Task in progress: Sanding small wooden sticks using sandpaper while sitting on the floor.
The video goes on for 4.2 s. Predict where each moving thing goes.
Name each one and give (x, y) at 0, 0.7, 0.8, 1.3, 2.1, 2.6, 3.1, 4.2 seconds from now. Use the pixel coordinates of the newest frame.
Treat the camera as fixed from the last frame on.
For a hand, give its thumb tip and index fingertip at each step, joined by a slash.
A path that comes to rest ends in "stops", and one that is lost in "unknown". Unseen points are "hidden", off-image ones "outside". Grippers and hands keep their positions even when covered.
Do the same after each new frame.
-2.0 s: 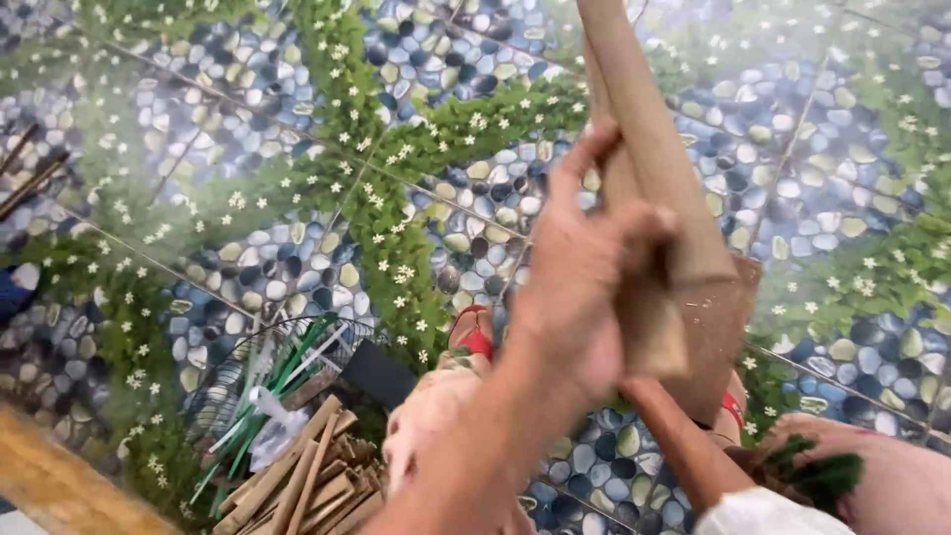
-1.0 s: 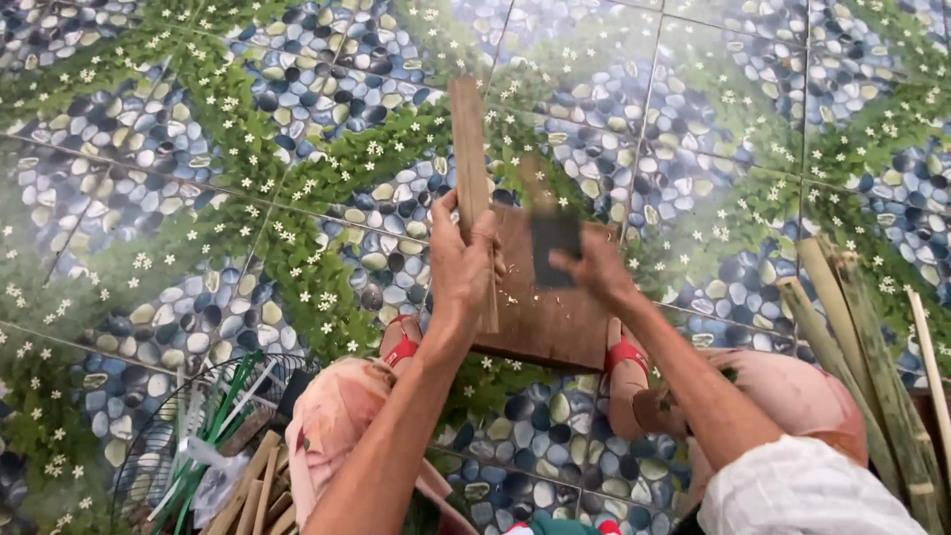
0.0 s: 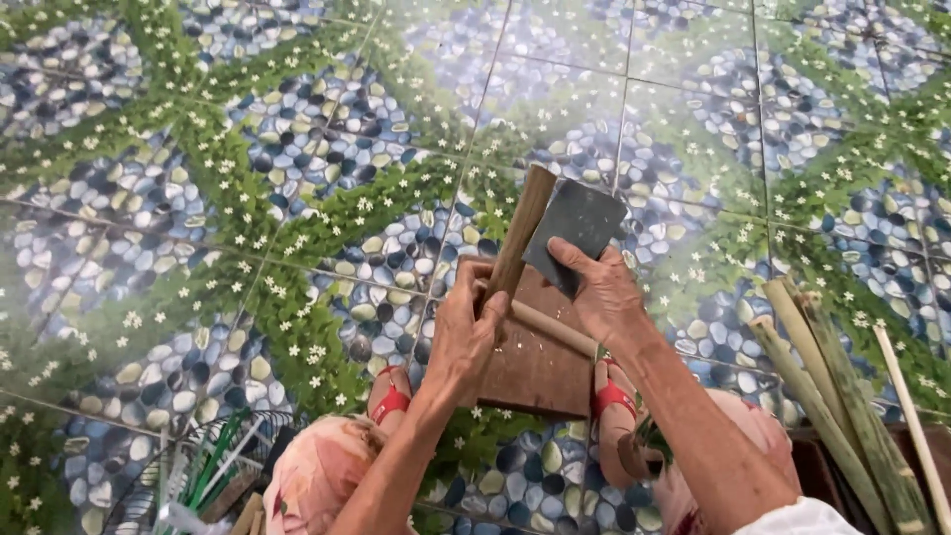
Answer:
dark sandpaper sheet: (575, 235) (567, 226) (578, 218) (589, 233) (566, 242) (540, 258) (515, 297) (498, 344)
flat split bamboo stick: (508, 260) (502, 265) (497, 264) (498, 274) (454, 300) (441, 292) (430, 250) (467, 252)
left hand: (504, 289)/(505, 272) (510, 293)/(495, 294) (509, 293)/(492, 294) (506, 294)/(500, 281) (436, 256)/(461, 252) (414, 253)/(432, 240) (434, 247)/(432, 213) (485, 281)/(489, 248)
right hand: (552, 245)/(559, 239) (545, 242)/(554, 226) (566, 234)/(571, 221) (574, 243)/(575, 224) (554, 245)/(555, 241) (536, 258)/(540, 258) (505, 314)/(502, 292) (490, 334)/(488, 328)

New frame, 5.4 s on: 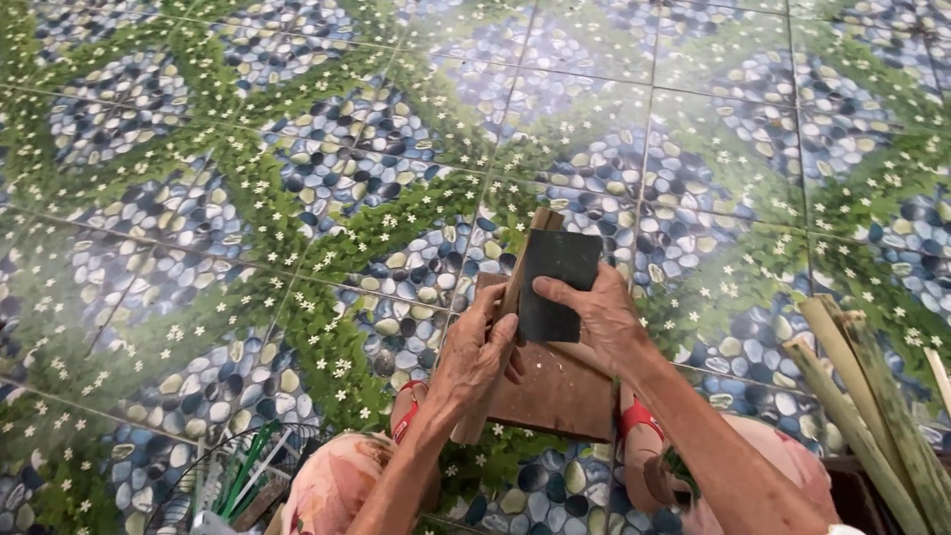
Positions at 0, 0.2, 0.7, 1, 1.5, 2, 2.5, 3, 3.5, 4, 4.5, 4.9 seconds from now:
dark sandpaper sheet: (557, 285) (562, 276) (582, 261) (574, 264) (563, 274) (565, 268) (562, 277) (566, 275) (561, 273) (562, 271) (563, 276) (561, 281)
flat split bamboo stick: (505, 324) (513, 330) (510, 334) (507, 352) (488, 358) (486, 360) (485, 361) (487, 362) (489, 361) (489, 361) (489, 369) (488, 371)
left hand: (506, 311)/(518, 284) (518, 322)/(523, 281) (531, 342)/(532, 299) (529, 333)/(538, 322) (524, 326)/(519, 343) (522, 328)/(516, 351) (516, 327)/(517, 347) (521, 330)/(525, 345) (523, 330)/(531, 337) (526, 329)/(529, 341) stops
right hand: (528, 277)/(545, 273) (530, 274)/(545, 262) (571, 261)/(580, 240) (556, 259)/(565, 243) (553, 262)/(555, 256) (540, 268)/(547, 258) (551, 276)/(552, 267) (559, 273)/(555, 268) (553, 269)/(555, 262) (551, 270)/(554, 263) (548, 265)/(547, 263) (555, 282)/(549, 268)

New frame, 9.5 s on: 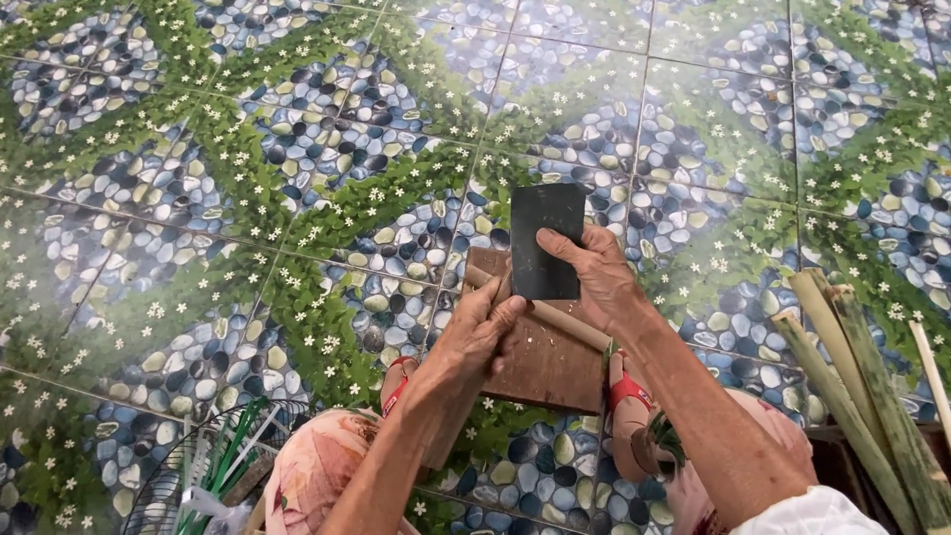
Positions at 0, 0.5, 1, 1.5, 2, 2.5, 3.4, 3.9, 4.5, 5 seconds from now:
dark sandpaper sheet: (547, 241) (543, 244) (541, 240) (540, 235) (544, 231) (549, 230) (545, 231) (548, 230) (570, 219) (535, 286)
flat split bamboo stick: (481, 339) (478, 339) (476, 337) (474, 333) (472, 329) (475, 325) (472, 329) (474, 329) (480, 323) (454, 302)
left hand: (519, 295)/(526, 303) (517, 297)/(520, 311) (517, 295)/(522, 300) (514, 294)/(520, 293) (511, 288)/(512, 303) (509, 286)/(508, 303) (510, 289)/(514, 302) (514, 294)/(514, 307) (517, 291)/(513, 313) (438, 238)/(467, 257)
right hand: (542, 227)/(537, 235) (532, 230)/(529, 236) (536, 231)/(533, 232) (535, 233)/(531, 228) (543, 225)/(541, 225) (546, 225)/(544, 224) (544, 228)/(544, 230) (538, 227)/(538, 224) (563, 220)/(567, 221) (512, 295)/(516, 275)

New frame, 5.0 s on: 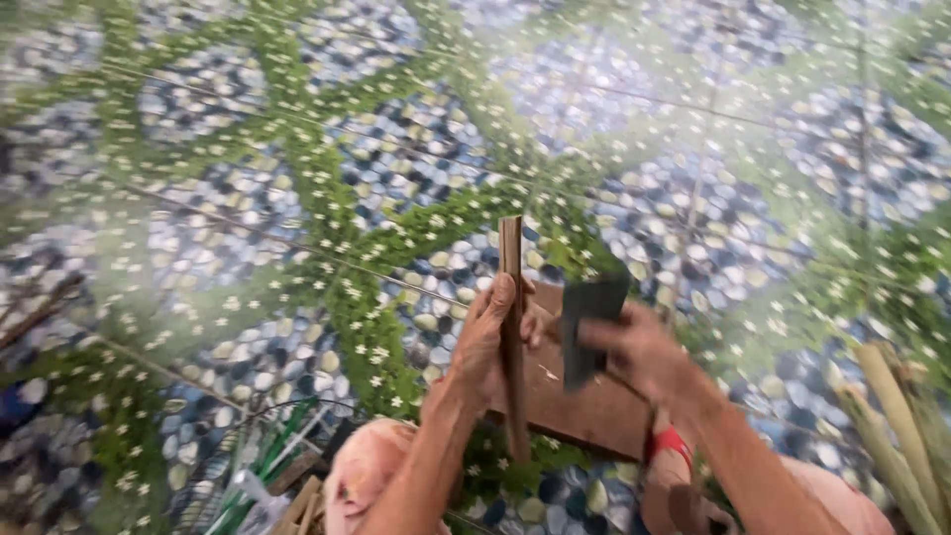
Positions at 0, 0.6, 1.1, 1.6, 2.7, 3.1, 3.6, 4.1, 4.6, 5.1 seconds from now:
dark sandpaper sheet: (590, 327) (517, 397) (520, 401) (547, 375) (563, 378) (573, 357) (600, 312) (621, 273) (616, 273) (617, 266)
flat split bamboo stick: (513, 333) (494, 310) (497, 321) (500, 307) (500, 313) (508, 300) (520, 323) (535, 363) (545, 361) (555, 364)
left hand: (504, 272)/(528, 293) (478, 272)/(490, 257) (451, 265)/(484, 253) (446, 263)/(452, 238) (431, 257)/(443, 245) (454, 262)/(469, 251) (543, 293)/(535, 297) (568, 329)/(563, 335) (577, 334)/(570, 343) (581, 335)/(575, 350)
right hand: (567, 333)/(571, 314) (518, 409)/(512, 396) (521, 409)/(528, 398) (535, 374)/(543, 373) (556, 368)/(554, 373) (550, 349)/(553, 352) (578, 302)/(591, 315) (601, 266)/(615, 259) (599, 259)/(606, 266) (594, 255)/(600, 269)

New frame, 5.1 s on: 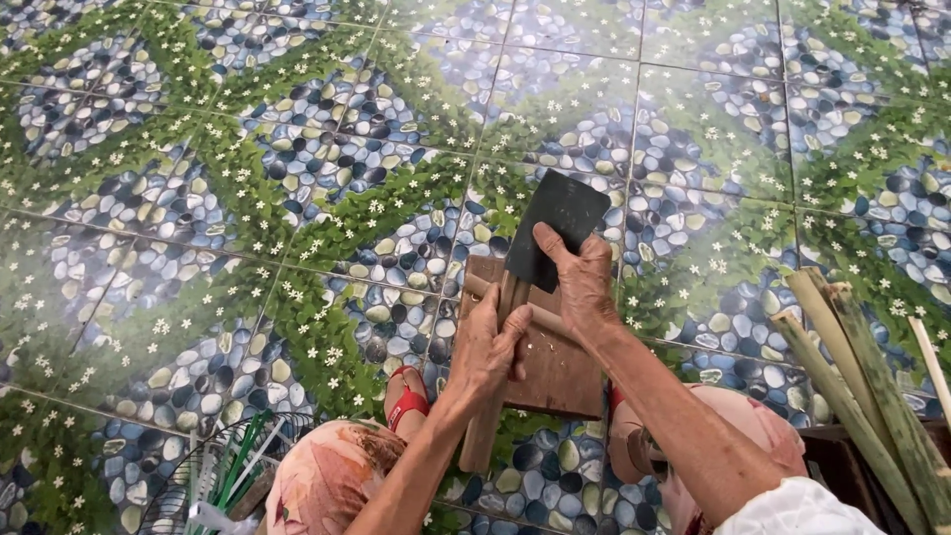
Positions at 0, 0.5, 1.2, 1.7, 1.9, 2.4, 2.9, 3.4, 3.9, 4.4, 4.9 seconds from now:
dark sandpaper sheet: (556, 229) (572, 224) (564, 217) (554, 234) (560, 232) (570, 230) (566, 237) (562, 240) (566, 243) (625, 209) (601, 217)
flat split bamboo stick: (502, 339) (501, 339) (506, 342) (494, 339) (493, 334) (483, 323) (470, 321) (471, 324) (473, 326) (541, 313) (508, 297)
left hand: (525, 305)/(521, 321) (526, 299)/(522, 321) (523, 301)/(536, 327) (509, 301)/(525, 306) (508, 301)/(518, 295) (504, 299)/(508, 316) (500, 302)/(494, 329) (501, 307)/(489, 334) (514, 314)/(502, 338) (548, 349)/(546, 327) (516, 313)/(519, 267)
right hand: (532, 220)/(540, 234) (560, 217)/(559, 236) (554, 218)/(558, 221) (518, 235)/(539, 230) (535, 231)/(546, 229) (544, 224)/(556, 226) (561, 237)/(550, 236) (544, 237)/(547, 237) (551, 255)/(554, 239) (600, 207)/(612, 203) (576, 213)/(591, 200)

